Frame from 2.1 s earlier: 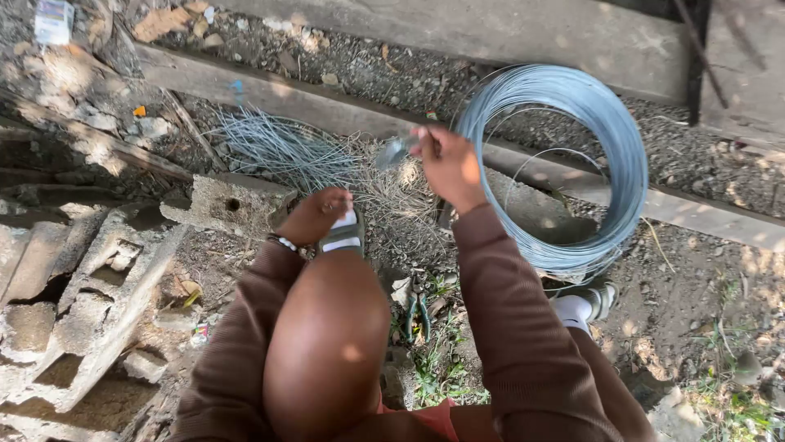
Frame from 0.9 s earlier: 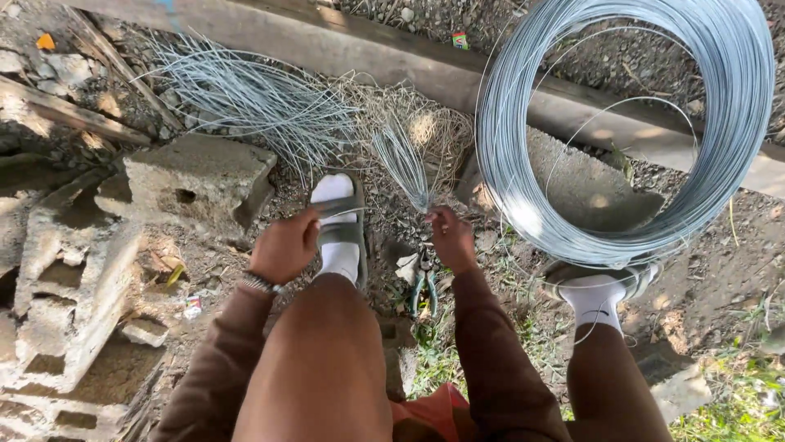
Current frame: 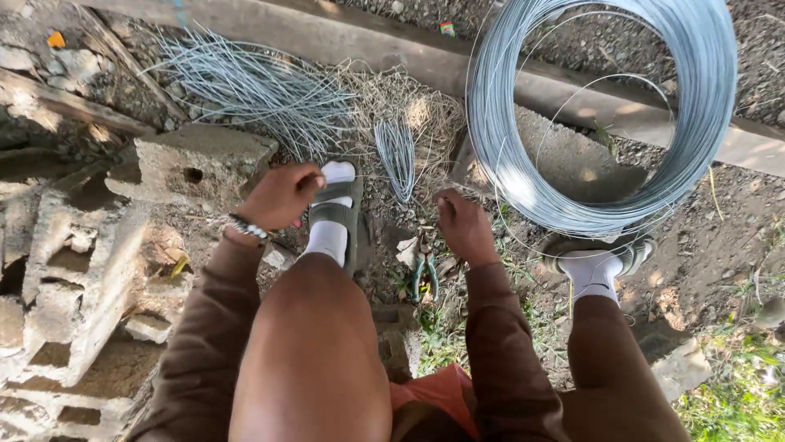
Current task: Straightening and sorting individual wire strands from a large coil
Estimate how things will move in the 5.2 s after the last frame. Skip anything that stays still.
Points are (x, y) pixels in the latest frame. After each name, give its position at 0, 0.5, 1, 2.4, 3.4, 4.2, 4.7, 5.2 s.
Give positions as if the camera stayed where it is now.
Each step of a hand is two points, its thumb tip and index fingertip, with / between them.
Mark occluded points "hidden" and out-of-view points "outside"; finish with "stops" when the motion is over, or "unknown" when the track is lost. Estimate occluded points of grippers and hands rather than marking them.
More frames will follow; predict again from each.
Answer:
short wire strand: (343, 182) (362, 160) (370, 207) (365, 192) (468, 154) (524, 134) (506, 146) (524, 122)
left hand: (318, 184)/(323, 188) (317, 164)/(337, 154) (241, 118)/(268, 124) (293, 162)/(327, 165) (456, 148)/(464, 161) (501, 130)/(501, 148) (488, 144)/(476, 164) (509, 120)/(499, 147)
right hand: (439, 201)/(433, 202) (437, 211)/(427, 212) (422, 237)/(396, 242) (393, 213)/(386, 209) (473, 155)/(471, 156) (533, 152)/(526, 142) (513, 156)/(509, 152) (524, 132)/(511, 137)

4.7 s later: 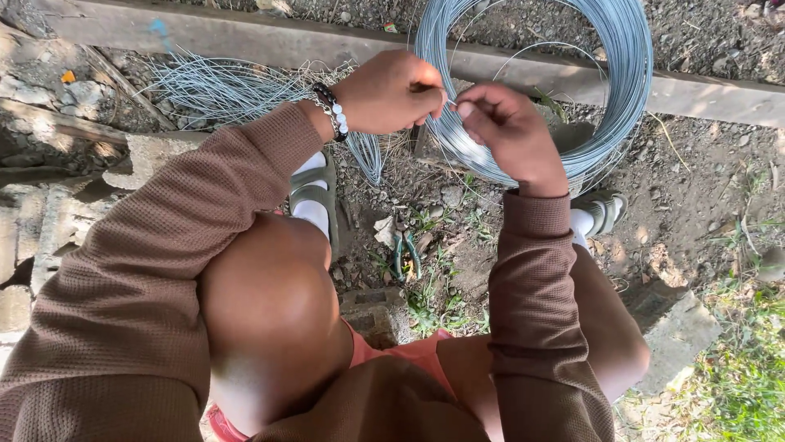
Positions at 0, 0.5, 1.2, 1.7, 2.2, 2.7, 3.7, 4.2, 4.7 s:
short wire strand: (451, 103) (458, 76) (452, 61) (441, 53) (425, 61) (386, 104) (369, 104) (368, 102) (379, 146)
left hand: (434, 100)/(429, 122) (446, 76)/(443, 101) (450, 31)/(446, 61) (431, 21)/(449, 78) (413, 34)/(427, 79) (372, 43)/(381, 89) (352, 52)/(374, 68) (352, 58)/(380, 72) (377, 102)/(377, 115)
right hand: (460, 112)/(457, 110) (461, 86)/(452, 92) (459, 78)/(439, 87) (453, 85)/(438, 96) (438, 92)/(413, 104) (383, 134)/(383, 163) (384, 126)/(383, 151) (383, 133)/(374, 154) (373, 168)/(367, 173)

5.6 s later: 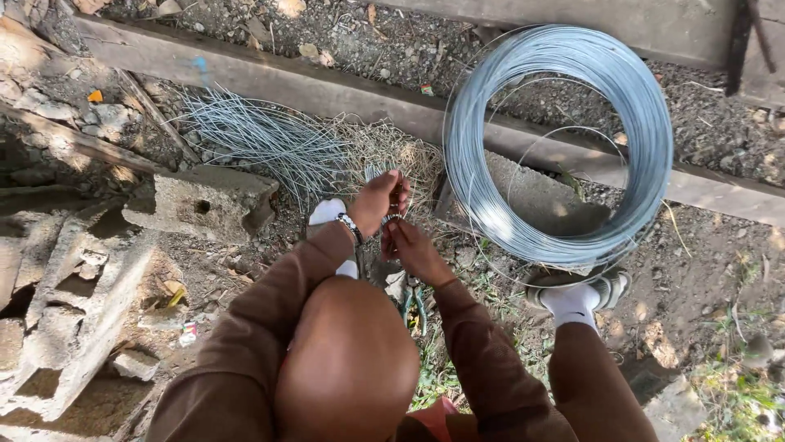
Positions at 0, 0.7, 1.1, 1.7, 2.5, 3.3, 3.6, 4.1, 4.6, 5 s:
bundle of U-bent wires: (374, 174) (374, 174) (396, 179) (396, 166) (402, 145) (410, 130) (405, 163) (399, 201) (396, 151) (406, 147)
short wire strand: (397, 209) (403, 211) hidden hidden (414, 162) (416, 142) (425, 168) (388, 141) (398, 98) (420, 93)
left hand: (394, 168)/(409, 187) (397, 211)/(410, 213) (409, 224)/(409, 221) (426, 216)/(420, 215) (407, 176)/(410, 173) (403, 157)/(406, 158) (404, 164)/(404, 167) (384, 144)/(387, 148) (398, 99)/(394, 105) (329, 136)/(334, 140)
right hand: (390, 225)/(384, 236) (402, 238)/(400, 235) (458, 251)/(451, 255) (465, 260)/(455, 257) (427, 192)/(416, 183) (424, 183)/(471, 136) (392, 200)/(448, 113) (392, 231)/(394, 219) (386, 159)/(388, 164) (403, 145)/(416, 150)

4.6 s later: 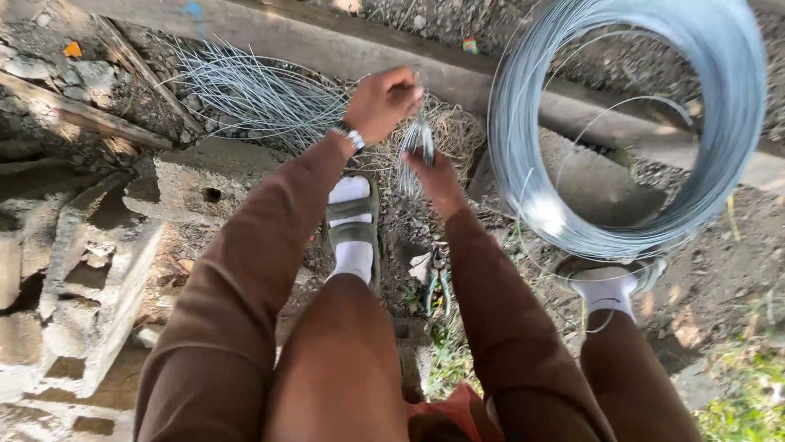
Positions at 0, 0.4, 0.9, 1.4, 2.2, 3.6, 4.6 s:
bundle of U-bent wires: (416, 153) (426, 142) (451, 138) stops
short wire strand: (420, 98) (443, 83) (461, 54) stops
short wire strand: hidden hidden hidden hidden (683, 175) (721, 214) (756, 210)
left hand: (419, 94)/(414, 101) (342, 131)/(347, 135) (335, 157)/(339, 142) (321, 163)/(325, 152) (631, 175)/(609, 171) (710, 213)/(707, 215) (746, 211)/(730, 217)
right hand: (405, 156)/(406, 160) (424, 140)/(437, 143) (396, 191)/(397, 170) (398, 230)/(402, 216) (716, 227)/(697, 211) (717, 226)/(737, 224) (750, 223)/(766, 214)

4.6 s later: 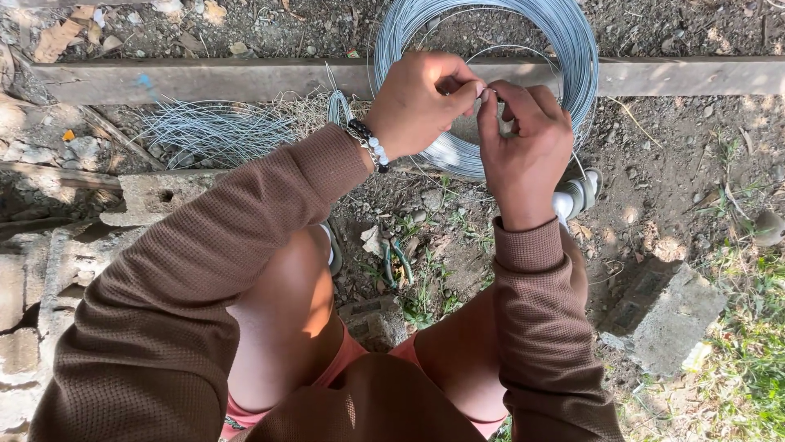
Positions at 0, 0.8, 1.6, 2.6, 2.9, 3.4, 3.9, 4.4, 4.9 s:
short wire strand: (485, 88) (506, 98) (517, 59) (501, 42) (489, 63) (468, 85) (466, 92) (475, 73) (480, 73)
left hand: (476, 90)/(477, 99) (482, 105)/(480, 122) (508, 68)/(499, 92) (485, 30)/(524, 59) (476, 20)/(491, 68) (471, 8)/(475, 60) (480, 3)/(482, 61) outside/(478, 49) outside/(477, 39)
right hand: (490, 99)/(492, 89) (520, 108)/(510, 107) (530, 69)/(519, 80) (523, 81)/(510, 96) (499, 97)/(476, 125) (467, 118)/(444, 144) (448, 126)/(439, 151) (471, 114)/(452, 110) (482, 96)/(465, 97)

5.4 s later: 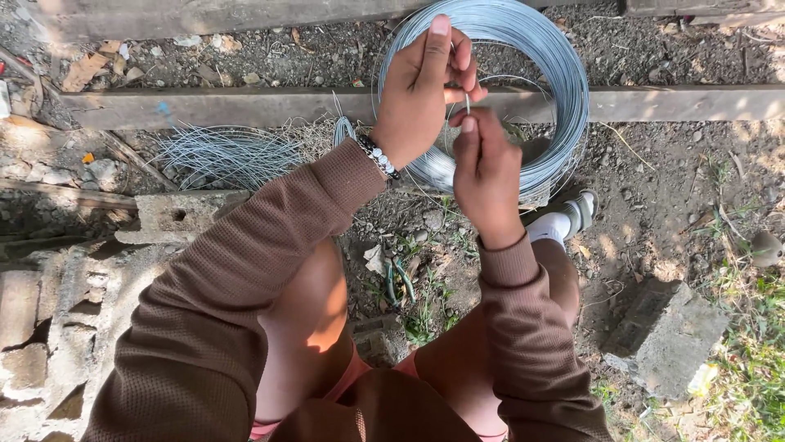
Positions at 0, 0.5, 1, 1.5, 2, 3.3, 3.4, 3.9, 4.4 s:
short wire strand: (466, 98) (444, 126) (437, 141) (461, 114) (459, 108) (440, 134) (439, 135) (416, 141) (420, 219)
left hand: (442, 30)/(462, 67) (441, 30)/(454, 79) (461, 43)/(453, 113) (462, 65)/(480, 102) (447, 58)/(444, 98) (434, 56)/(443, 116) (431, 57)/(437, 114) (417, 51)/(448, 81) (362, 143)/(359, 141)
right hand: (466, 124)/(454, 124) (434, 148)/(418, 163) (420, 174)/(409, 188) (447, 156)/(422, 163) (445, 159)/(435, 156) (436, 144)/(426, 166) (432, 146)/(420, 167) (420, 153)/(405, 162) (424, 237)/(416, 237)

